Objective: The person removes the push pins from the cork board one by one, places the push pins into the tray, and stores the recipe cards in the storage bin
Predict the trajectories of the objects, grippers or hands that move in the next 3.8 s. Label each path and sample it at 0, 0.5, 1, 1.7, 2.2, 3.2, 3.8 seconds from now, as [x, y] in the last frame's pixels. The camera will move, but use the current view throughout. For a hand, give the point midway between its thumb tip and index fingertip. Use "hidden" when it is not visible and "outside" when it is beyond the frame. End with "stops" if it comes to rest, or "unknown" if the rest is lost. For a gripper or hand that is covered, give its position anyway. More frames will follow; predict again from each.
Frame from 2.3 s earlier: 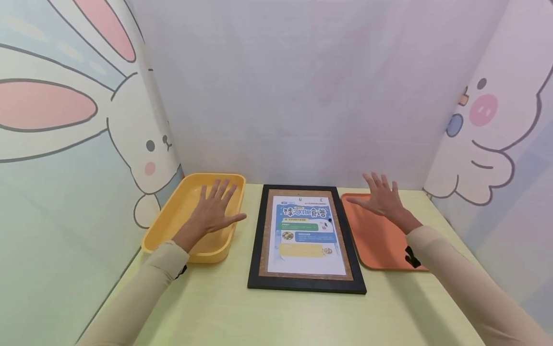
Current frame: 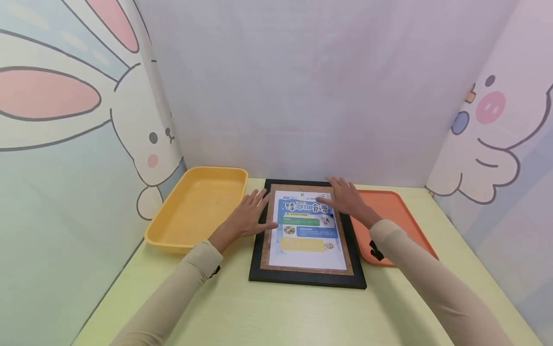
right hand: [324, 190] [316, 192] [310, 194] [303, 196] stops

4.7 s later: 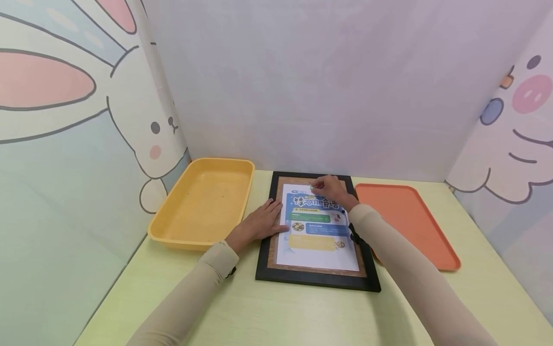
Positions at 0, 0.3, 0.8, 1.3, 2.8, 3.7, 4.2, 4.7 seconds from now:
light green push pin: [312, 188] [312, 188] [311, 188] [312, 188] hidden [331, 181] [339, 183] [349, 185]

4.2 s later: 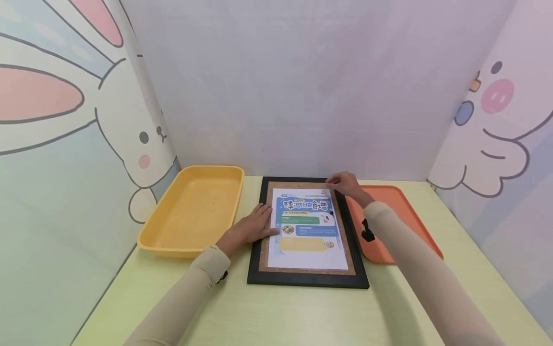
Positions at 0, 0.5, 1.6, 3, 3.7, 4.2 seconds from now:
light green push pin: [327, 185] [336, 186] [345, 189] [345, 193] [347, 195] hidden
right hand: [329, 185] [340, 186] [348, 191] stops

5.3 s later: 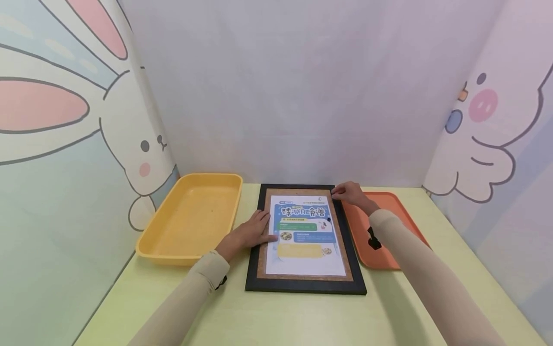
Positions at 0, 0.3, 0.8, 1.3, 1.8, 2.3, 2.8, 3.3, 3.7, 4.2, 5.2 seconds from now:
right hand: [334, 195] [331, 196] [327, 196] [324, 197] stops

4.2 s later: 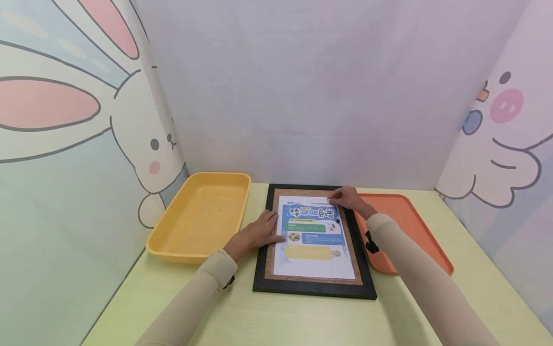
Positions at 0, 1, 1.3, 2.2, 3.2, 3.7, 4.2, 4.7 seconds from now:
pale pink push pin: [328, 199] [329, 199] [329, 199] [336, 196] [349, 199] [354, 203] stops
right hand: [331, 202] [331, 201] [332, 200] [338, 197] [352, 200] [358, 204] stops

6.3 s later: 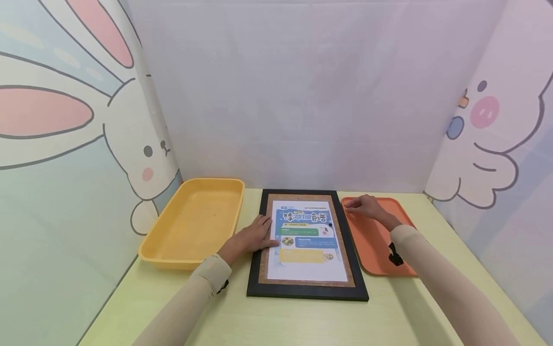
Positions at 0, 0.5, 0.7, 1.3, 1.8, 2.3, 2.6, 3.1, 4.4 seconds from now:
right hand: [349, 211] [347, 213] [346, 214] [342, 217] [339, 221] [334, 225] [333, 227] stops

